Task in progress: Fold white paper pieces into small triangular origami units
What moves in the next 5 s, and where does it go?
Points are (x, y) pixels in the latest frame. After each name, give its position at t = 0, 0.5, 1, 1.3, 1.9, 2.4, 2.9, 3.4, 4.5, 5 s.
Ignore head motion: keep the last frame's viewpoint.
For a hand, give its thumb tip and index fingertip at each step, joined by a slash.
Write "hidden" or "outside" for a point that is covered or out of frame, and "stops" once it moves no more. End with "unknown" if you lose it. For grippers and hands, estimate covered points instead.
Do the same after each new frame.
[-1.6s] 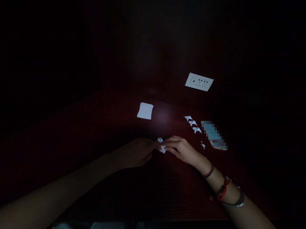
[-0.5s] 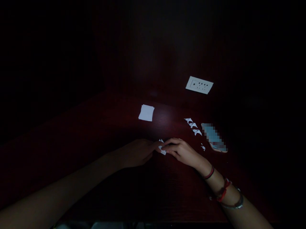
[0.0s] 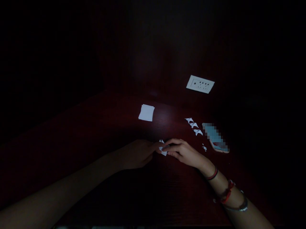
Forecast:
left hand: (153, 155)/(164, 146) (152, 155)/(164, 147) (152, 155)/(165, 147) (153, 155)/(166, 147) (154, 155)/(168, 145) (154, 153)/(168, 141) (153, 154)/(170, 143) (155, 154)/(171, 143) (153, 154)/(164, 151) (152, 154)/(163, 153)

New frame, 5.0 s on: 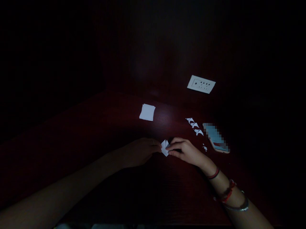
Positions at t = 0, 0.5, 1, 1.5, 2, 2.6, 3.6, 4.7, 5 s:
left hand: (153, 153)/(165, 153) (156, 155)/(166, 154) (158, 158)/(166, 152) (158, 161)/(166, 152) (158, 160)/(168, 154) (158, 159)/(167, 154) (157, 160)/(167, 154) stops
right hand: (170, 154)/(165, 150) (169, 156)/(164, 148) (170, 155)/(167, 154) (170, 153)/(167, 152) (171, 149)/(170, 152) stops

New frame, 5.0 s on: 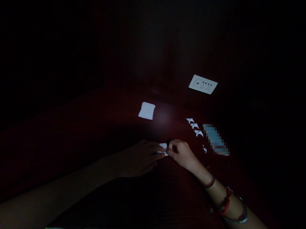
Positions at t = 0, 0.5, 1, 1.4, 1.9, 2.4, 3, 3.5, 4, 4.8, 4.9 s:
right hand: (170, 150)/(170, 153) (170, 150)/(170, 153) (171, 151)/(170, 151) (174, 155)/(166, 156) (175, 156)/(165, 155) (169, 151)/(169, 152) (171, 150)/(169, 152) (171, 150)/(169, 152) (173, 151)/(168, 151) (175, 155)/(165, 154) (175, 155)/(166, 155)

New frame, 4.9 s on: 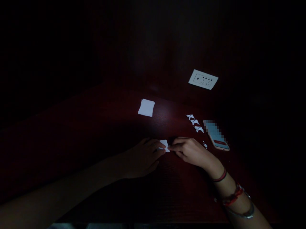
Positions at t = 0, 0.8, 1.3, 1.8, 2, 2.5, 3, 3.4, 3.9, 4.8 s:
right hand: (176, 151)/(167, 151) (177, 151)/(166, 149) (180, 149)/(169, 146) (177, 148)/(170, 146) (173, 150)/(167, 146) (171, 147)/(168, 148) (170, 147)/(167, 147) (171, 148)/(168, 149) (170, 151)/(168, 152) (171, 152)/(167, 151)

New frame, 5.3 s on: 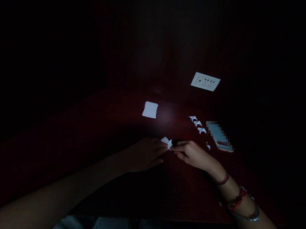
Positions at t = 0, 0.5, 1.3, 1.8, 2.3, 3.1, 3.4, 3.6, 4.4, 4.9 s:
left hand: (163, 161)/(169, 149) (164, 158)/(170, 151) (163, 157)/(170, 151) (164, 158)/(170, 150) (162, 157)/(170, 150) (159, 154)/(169, 152) (156, 150)/(165, 149) (158, 149)/(166, 148) (159, 152)/(169, 148) (164, 152)/(169, 149)
right hand: (177, 152)/(170, 153) (178, 151)/(169, 150) (179, 150)/(170, 148) (179, 152)/(167, 147) (183, 146)/(174, 144) (179, 148)/(171, 143) (178, 146)/(171, 139) (176, 147)/(170, 139) (174, 148)/(172, 147) (173, 144)/(173, 143)

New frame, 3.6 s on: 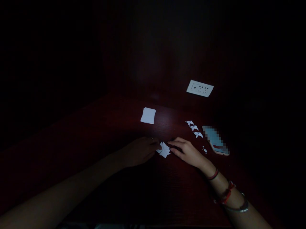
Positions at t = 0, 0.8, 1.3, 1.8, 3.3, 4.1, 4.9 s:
left hand: (155, 153)/(163, 151) (157, 155)/(166, 151) (161, 155)/(166, 152) (161, 155)/(167, 150) (157, 157)/(167, 151) stops
right hand: (173, 150)/(167, 143) (170, 151)/(169, 150) (170, 148)/(170, 147) (171, 148)/(170, 149) (171, 152)/(169, 152) (170, 152)/(170, 153) (172, 154)/(170, 155)

